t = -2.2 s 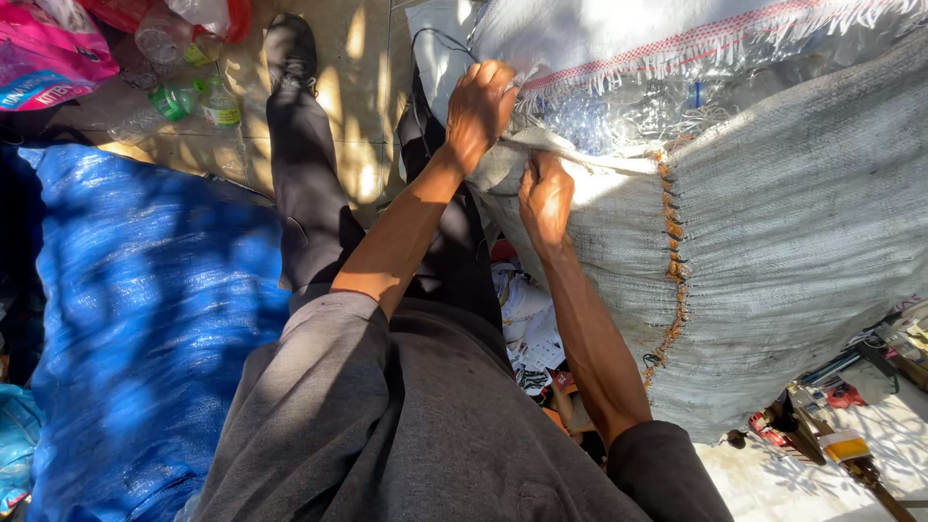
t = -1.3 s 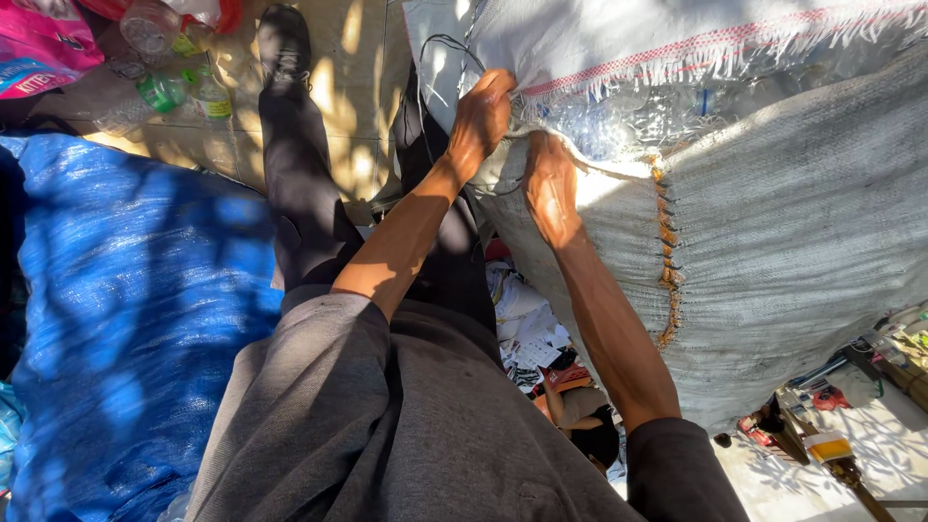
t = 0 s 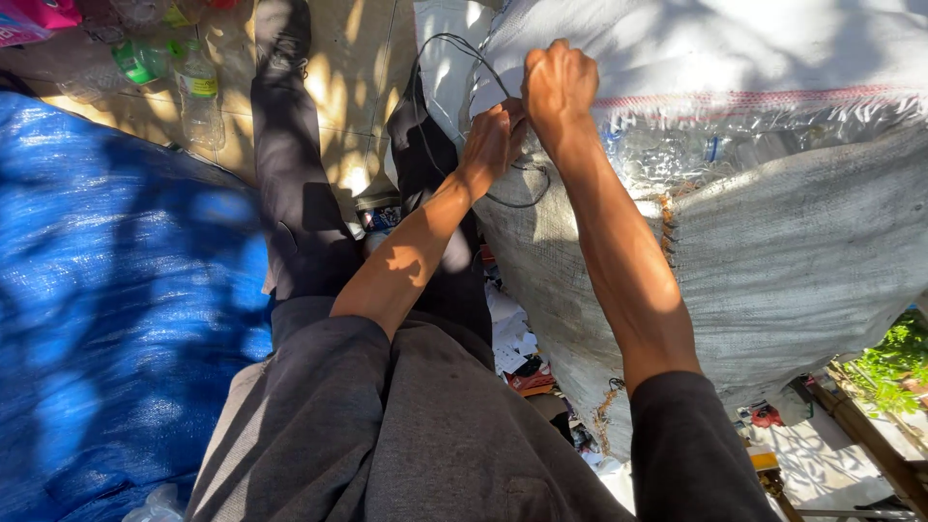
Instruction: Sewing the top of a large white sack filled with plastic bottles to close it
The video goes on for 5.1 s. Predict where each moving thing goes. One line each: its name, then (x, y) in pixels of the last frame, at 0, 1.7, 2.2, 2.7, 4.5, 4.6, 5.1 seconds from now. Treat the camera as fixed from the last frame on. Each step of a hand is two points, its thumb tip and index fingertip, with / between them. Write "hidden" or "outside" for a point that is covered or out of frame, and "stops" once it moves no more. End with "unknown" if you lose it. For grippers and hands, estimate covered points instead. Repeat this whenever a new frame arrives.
dark sewing twine: (464, 49) (710, 375) (540, 311) (660, 359) (551, 168) (546, 174) (558, 153)
large white woven sack of bottles: (710, 210) (773, 428) (773, 428) (773, 428) (732, 265) stops
left hand: (526, 124)/(532, 120) (680, 344)/(640, 358) (461, 277)/(475, 254) (637, 406)/(607, 390) (570, 58)/(561, 66) (576, 60)/(568, 69) (565, 86)/(576, 65)

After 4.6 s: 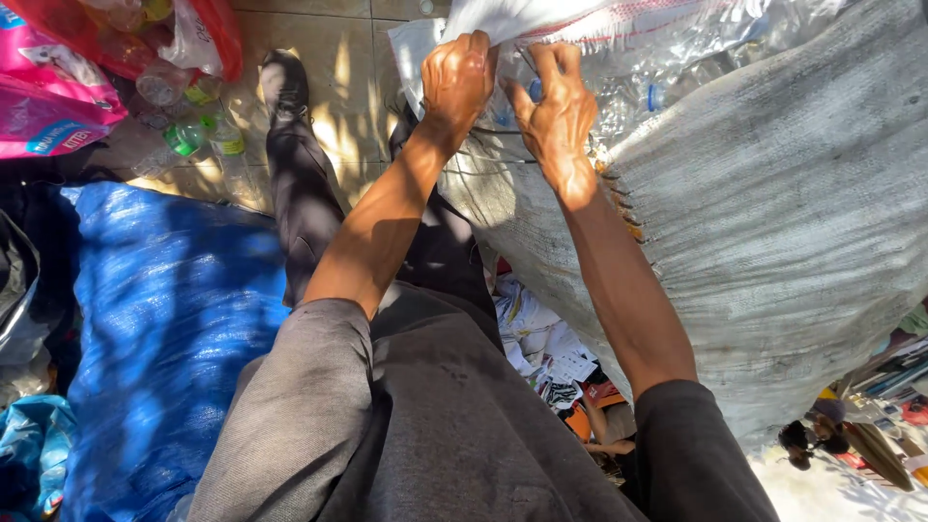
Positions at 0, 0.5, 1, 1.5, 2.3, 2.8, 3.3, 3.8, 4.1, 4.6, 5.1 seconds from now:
dark sewing twine: (493, 152) (497, 130) (501, 143) (410, 82) (422, 83) (424, 83) (421, 88) (460, 116) (438, 73) (440, 72) (429, 91)
large white woven sack of bottles: (710, 196) (715, 192) (710, 204) (710, 201) (702, 201) (697, 204) (702, 202) (717, 185) (731, 163) (747, 113) (774, 123)
left hand: (488, 41)/(483, 51) (491, 68)/(494, 46) (475, 51)/(480, 49) (476, 64)/(482, 72) (510, 149)/(509, 135) (510, 147)/(513, 145) (513, 163)/(512, 145) (514, 148)/(519, 145) (517, 149)/(517, 146) (526, 136)/(523, 145) (503, 107)/(508, 121)
right hand: (515, 75)/(531, 47) (533, 80)/(544, 53) (568, 117)/(562, 107) (501, 85)/(524, 77) (526, 194)/(520, 179) (526, 195)/(524, 196) (526, 201)/(525, 202) (532, 196)/(530, 199) (529, 176)/(524, 179) (531, 164)/(536, 149) (540, 147)/(542, 127)

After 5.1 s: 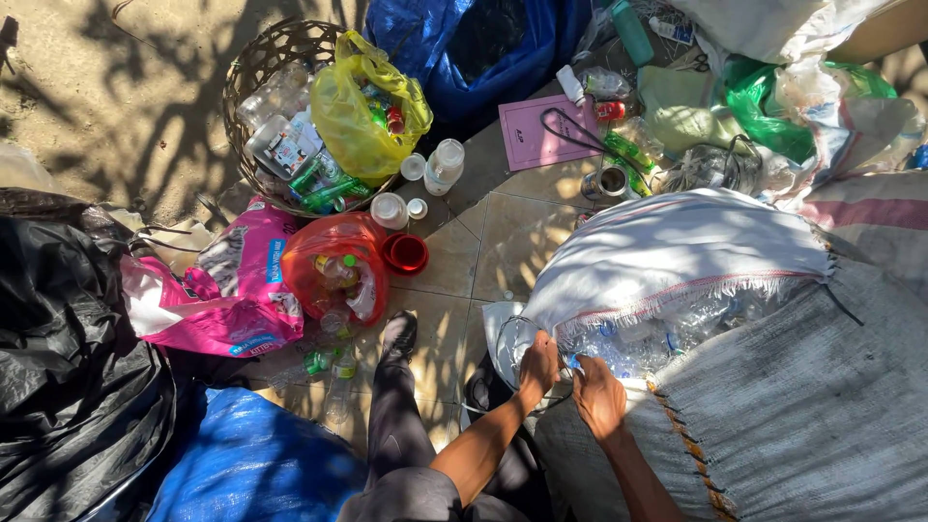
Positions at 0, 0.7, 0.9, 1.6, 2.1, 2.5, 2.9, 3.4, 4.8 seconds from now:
long metal sack needle: hidden (668, 272) (591, 313) (547, 353) (543, 350) (534, 335) (514, 284) (597, 267) (672, 514)
dark sewing twine: (508, 326) (587, 347) (572, 407) (555, 417) (549, 415) (525, 395) (519, 351) (575, 301) (613, 482)
large white woven sack of bottles: (732, 370) (726, 451) (708, 423) (697, 415) (691, 413) (698, 416) (678, 398) (684, 424) (684, 424)
left hand: (553, 341)/(556, 352) (514, 333)/(514, 331) (530, 348)/(525, 336) (537, 346)/(532, 341) (531, 346)/(534, 344) (530, 335)/(533, 343) (517, 276)/(514, 285) (568, 335)/(565, 309) outside
right hand: (578, 371)/(579, 359) (650, 288)/(633, 289) (596, 337)/(587, 335) (561, 370)/(555, 364) (556, 365)/(550, 359) (540, 363)/(536, 357) (533, 314)/(535, 302) (611, 249)/(595, 257) (705, 471)/(668, 482)

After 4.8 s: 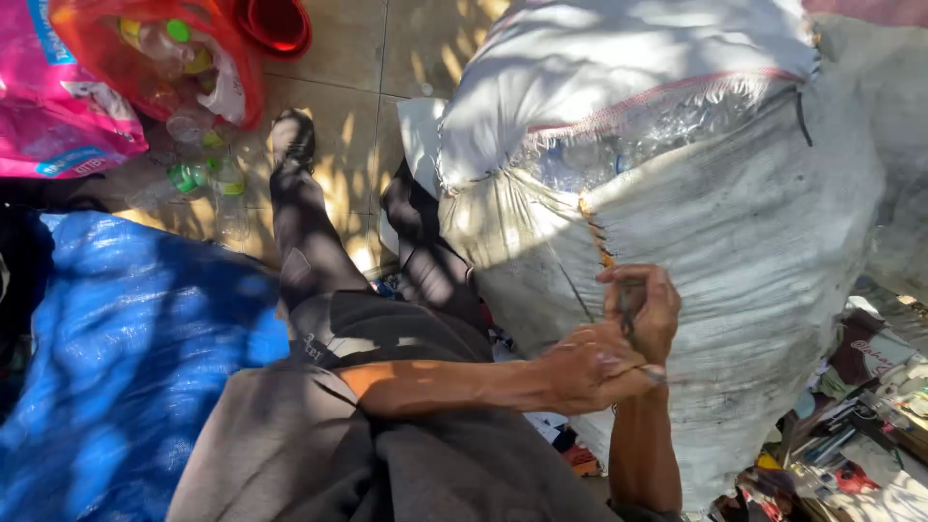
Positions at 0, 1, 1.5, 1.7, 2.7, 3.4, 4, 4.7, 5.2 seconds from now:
long metal sack needle: (626, 307) (711, 313) (623, 290) (574, 247) (549, 197) (728, 109) (571, 148) (538, 115) (520, 111)
dark sewing twine: (573, 287) (583, 296) (530, 265) (536, 150) (512, 108) (634, 156) (538, 205) (525, 209) (509, 221)
large white woven sack of bottles: (667, 218) (667, 218) (667, 218) (727, 298) (706, 252) (700, 246) (697, 241) (694, 226) (707, 222)
left hand: (658, 371)/(621, 376) (499, 264)/(476, 282) (494, 203)/(494, 186) (549, 205)/(550, 191) (543, 176)/(533, 185) (547, 129)/(531, 116) (534, 128)/(532, 124) (542, 129)/(541, 130) (518, 100)/(522, 103)
right hand: (670, 267)/(627, 278) (668, 309)/(658, 299) (619, 297)/(615, 280) (573, 277)/(574, 258) (550, 213)/(550, 220) (706, 111)/(696, 96) (578, 161)/(579, 171) (552, 130)/(553, 140) (561, 138)/(559, 146)

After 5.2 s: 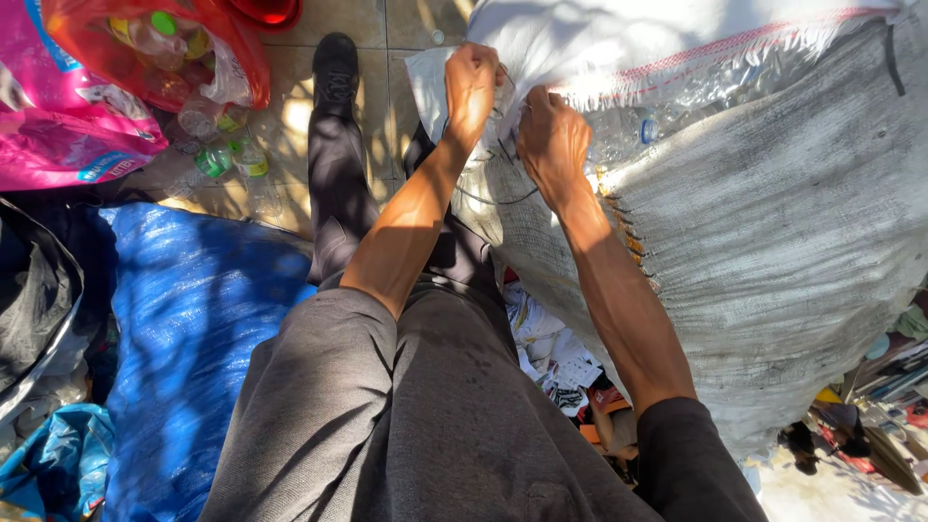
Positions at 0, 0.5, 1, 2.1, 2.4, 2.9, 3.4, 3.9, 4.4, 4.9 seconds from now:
long metal sack needle: (496, 65) hidden hidden (633, 249) (596, 243) (691, 151) (704, 120) (650, 291) (626, 280) (655, 270)
dark sewing twine: (496, 196) (556, 58) (587, 118) (643, 224) (587, 199) (649, 181) (645, 176) (635, 243) (619, 233) (611, 213)
large white woven sack of bottles: (703, 203) (707, 189) (707, 189) (707, 189) (702, 202) (673, 218) (676, 207) (670, 211) (689, 210) (685, 215)
left hand: (491, 53)/(498, 55) outside (574, 126)/(564, 171) (671, 367)/(645, 338) (597, 152)/(581, 135) (585, 96)/(555, 95) (601, 108)/(572, 112) (588, 135)/(564, 135) (569, 124)/(575, 106) (577, 133)/(579, 111)
right hand: (536, 100)/(533, 111) outside (677, 122)/(643, 106) (637, 251)/(627, 272) (597, 259)/(595, 262) (685, 201)/(661, 205) (697, 162)/(669, 182) (664, 280)/(644, 298) (648, 275)/(625, 280) (660, 281)/(639, 308)

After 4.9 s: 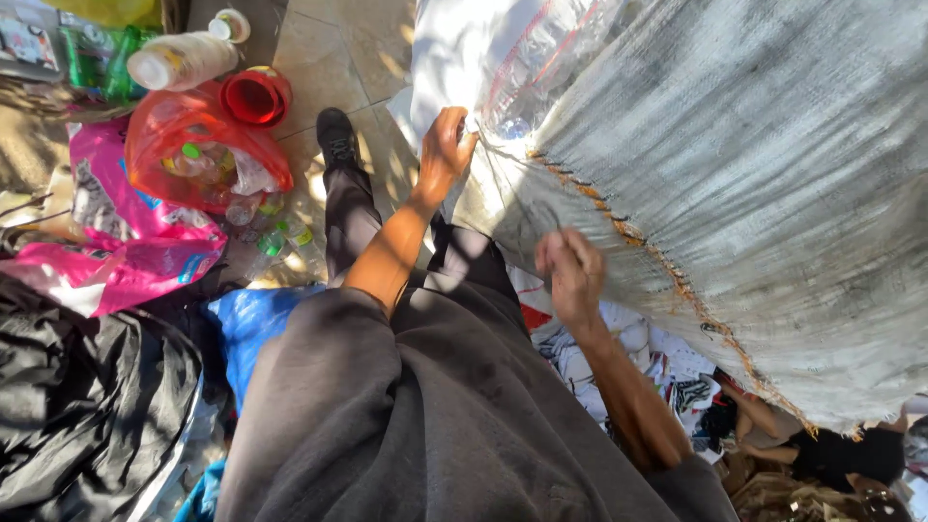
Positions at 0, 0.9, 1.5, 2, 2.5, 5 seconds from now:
long metal sack needle: (551, 232) (581, 264) (504, 185) (479, 173) (441, 140) (423, 76)
dark sewing twine: (515, 196) (527, 242) (403, 121) (398, 116) (378, 109) (450, 122)
large white woven sack of bottles: (696, 167) (697, 170) (682, 169) (668, 169) (648, 168) (558, 133)
left hand: (478, 141)/(469, 122) (467, 170)/(473, 160) (475, 154)/(476, 154) (466, 158)/(466, 171) (448, 131)/(445, 144) (432, 109)/(454, 144)
right hand: (559, 240)/(554, 273) (595, 252)/(575, 247) (518, 210)/(511, 209) (487, 179)/(488, 189) (446, 154)/(448, 148) (465, 110)/(441, 114)

